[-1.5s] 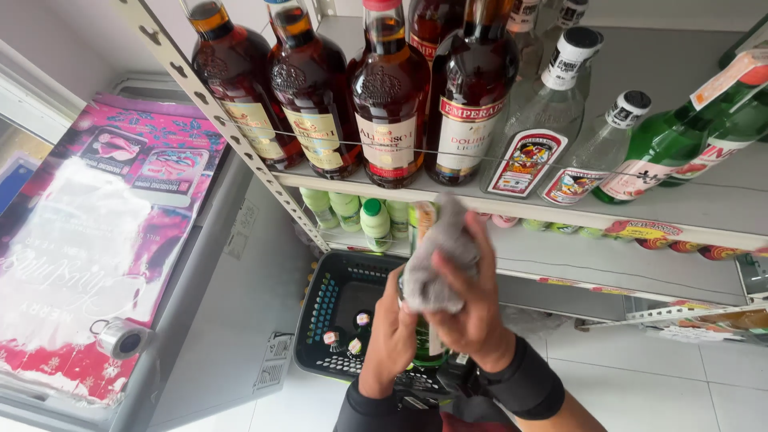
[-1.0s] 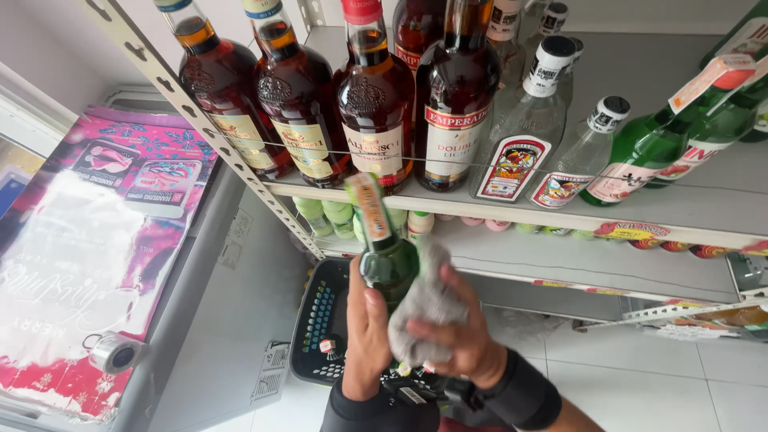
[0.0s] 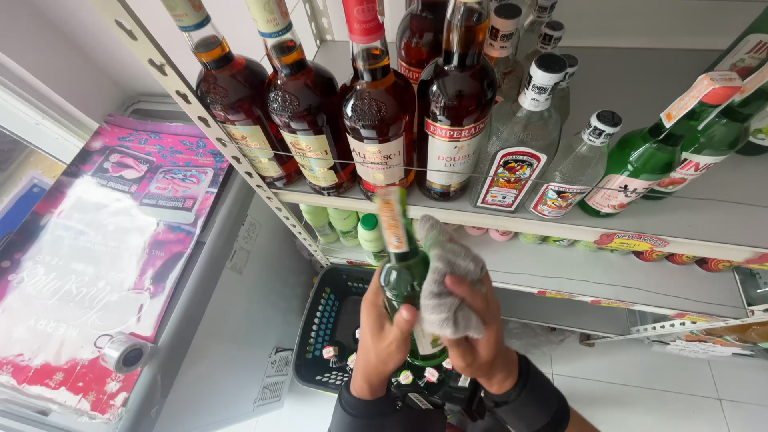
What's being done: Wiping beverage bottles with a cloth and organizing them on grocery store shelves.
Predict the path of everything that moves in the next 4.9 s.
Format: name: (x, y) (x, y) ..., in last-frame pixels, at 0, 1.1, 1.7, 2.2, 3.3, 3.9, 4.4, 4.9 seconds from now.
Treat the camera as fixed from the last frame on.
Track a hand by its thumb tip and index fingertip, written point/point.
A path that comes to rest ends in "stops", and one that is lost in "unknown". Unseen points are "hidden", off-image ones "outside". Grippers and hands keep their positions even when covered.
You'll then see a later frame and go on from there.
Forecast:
grey cloth: (449, 282) (456, 304) (483, 286) (473, 301) (470, 316) (446, 326) (455, 318) (464, 322)
green soju bottle with lime-green cap: (407, 286) (412, 272) (433, 276) (427, 266) (425, 267) (397, 262) (416, 260) (417, 293)
left hand: (413, 310)/(409, 261) (414, 310)/(410, 253) (459, 292)/(444, 258) (424, 294)/(427, 250) (431, 307)/(420, 250) (404, 305)/(398, 235) (409, 288)/(400, 242) (418, 338)/(406, 254)
right hand: (443, 320)/(450, 277) (440, 346)/(452, 317) (467, 325)/(479, 285) (452, 354)/(464, 318) (472, 384)/(470, 334) (438, 379)/(443, 351) (449, 368)/(448, 343) (449, 374)/(464, 340)

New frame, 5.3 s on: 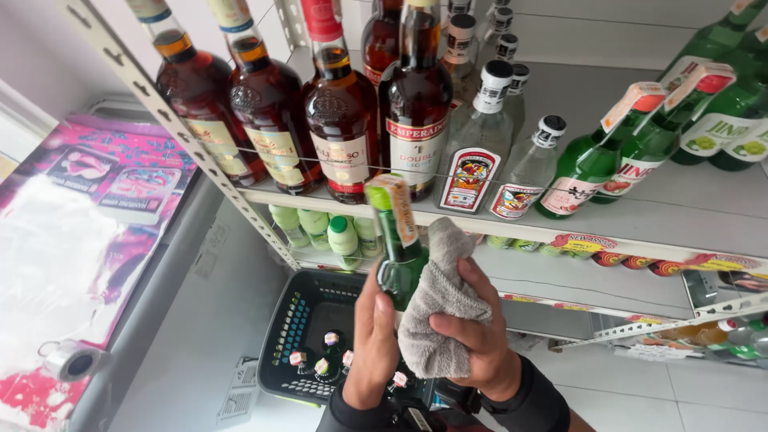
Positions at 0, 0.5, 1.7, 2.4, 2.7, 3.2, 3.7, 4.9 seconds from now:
grey cloth: (442, 302) (419, 339) (423, 292) (412, 326) (423, 325) (467, 270) (413, 318) (438, 289)
green soju bottle with lime-green cap: (401, 276) (371, 276) (390, 277) (361, 247) (365, 249) (419, 303) (380, 264) (399, 256)
left hand: (382, 302)/(397, 248) (362, 305)/(373, 250) (396, 287)/(394, 257) (328, 240)/(352, 222) (350, 255)/(365, 233) (443, 324)/(416, 258) (383, 302)/(361, 247) (388, 276)/(399, 241)
right hand: (413, 346)/(437, 319) (410, 386)/(411, 361) (408, 333)/(412, 304) (408, 361)/(394, 363) (421, 363)/(416, 359) (465, 283)/(465, 235) (418, 375)/(422, 344) (420, 336)/(434, 301)

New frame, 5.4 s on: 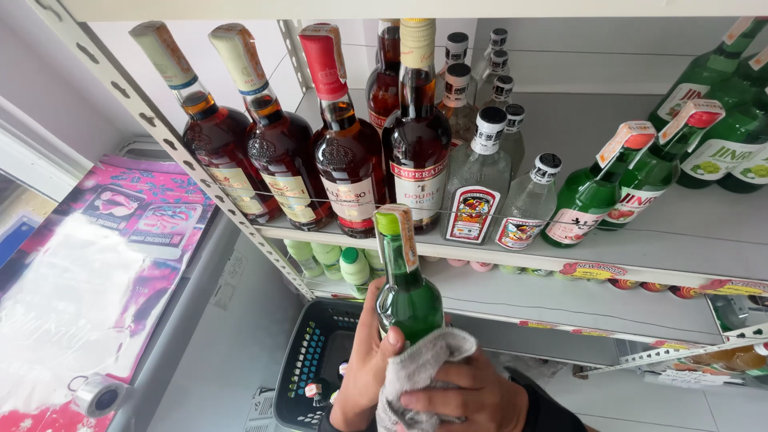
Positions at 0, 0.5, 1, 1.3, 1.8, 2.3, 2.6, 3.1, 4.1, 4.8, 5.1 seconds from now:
grey cloth: (420, 374) (433, 363) (439, 362) (430, 360) (459, 358) (456, 361) (462, 361) (457, 373) (547, 401) outside outside
green soju bottle with lime-green cap: (409, 308) (403, 306) (372, 308) (351, 308) (387, 309) (375, 304) (396, 312) (391, 314) (466, 398) outside outside
left hand: (393, 329)/(390, 280) (390, 344)/(395, 281) (361, 332)/(355, 273) (347, 332)/(347, 282) (380, 340)/(370, 278) (361, 324)/(362, 276) (391, 341)/(368, 284) (385, 346)/(363, 280) (425, 403)/(493, 391) (729, 342)/(731, 333) outside
right hand: (418, 415)/(419, 423) (423, 410)/(419, 429) (435, 384)/(447, 368) (417, 394)/(437, 355) (437, 367)/(463, 342) (434, 378)/(445, 349) (428, 375)/(454, 340) (426, 405)/(443, 323) (524, 375)/(489, 335) outside outside

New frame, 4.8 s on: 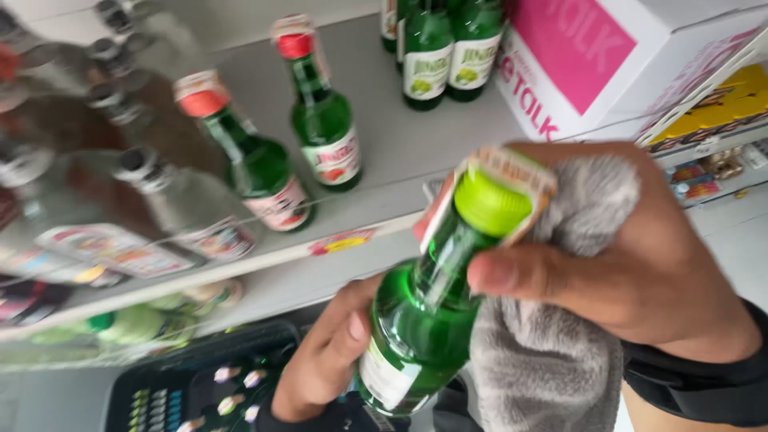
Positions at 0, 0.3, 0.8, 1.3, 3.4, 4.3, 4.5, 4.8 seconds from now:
grey cloth: (546, 324) (607, 198) (620, 131) hidden (624, 11) stops
green soju bottle with lime-green cap: (422, 318) (500, 171) (518, 92) (500, 8) (456, 102) (469, 99) (469, 93) (469, 92)
left hand: (363, 326)/(417, 284) (440, 174)/(452, 148) (540, 140)/(489, 20) (535, 33)/outside (450, 48)/(446, 32) (469, 16)/(470, 16) (462, 18)/(466, 14) (465, 12)/(459, 17)
right hand: (478, 282)/(441, 225) (542, 74)/(534, 58) (582, 5)/(569, 2) unknown

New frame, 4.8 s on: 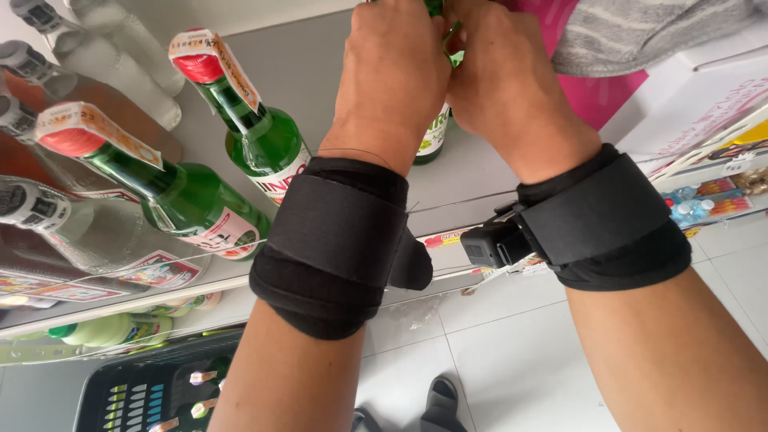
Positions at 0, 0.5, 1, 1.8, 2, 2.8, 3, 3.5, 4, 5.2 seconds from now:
green soju bottle with lime-green cap: (437, 122) (436, 120) (435, 103) (426, 71) (417, 102) stops
left hand: (435, 24)/(429, 29) (433, 35)/(432, 38) (432, 25)/(402, 7) (439, 77)/(405, 22) (399, 253)/(385, 191) (183, 414)/(177, 409) (222, 412)/(220, 408) (235, 409)/(241, 405) (241, 412)/(240, 393) (172, 426)/(159, 330)
right hand: (448, 54)/(444, 30) (444, 65)/(442, 54) (430, 35)/(447, 30) (442, 94)/(460, 28) (412, 240)/(408, 178) (199, 406)/(203, 386) (241, 411)/(247, 392) (272, 409)/(273, 406) (236, 404)/(242, 392) outside/(205, 345)

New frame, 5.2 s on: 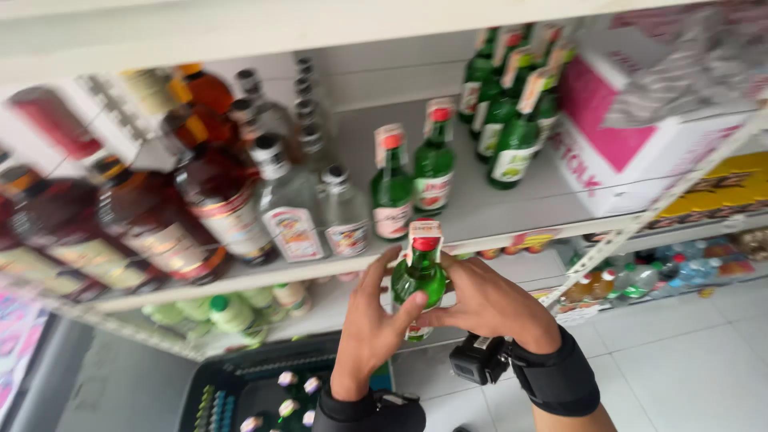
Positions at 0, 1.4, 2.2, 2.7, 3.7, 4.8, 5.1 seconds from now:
grey cloth: (678, 78) (656, 101) (297, 335) (228, 368) (268, 342) hidden hidden
green soju bottle with red cap: (419, 288) (564, 163) (274, 331) (233, 355) (230, 320) (285, 329) (271, 311)
left hand: (424, 291)/(401, 247) (596, 140)/(548, 133) (264, 352)/(259, 307) (217, 396)/(235, 323) (190, 350)/(218, 296) (266, 354)/(290, 298) (244, 336)/(268, 288)
right hand: (417, 320)/(421, 261) (607, 150)/(650, 94) (301, 366)/(317, 299) (251, 406)/(251, 364) (290, 395)/(291, 388) unknown

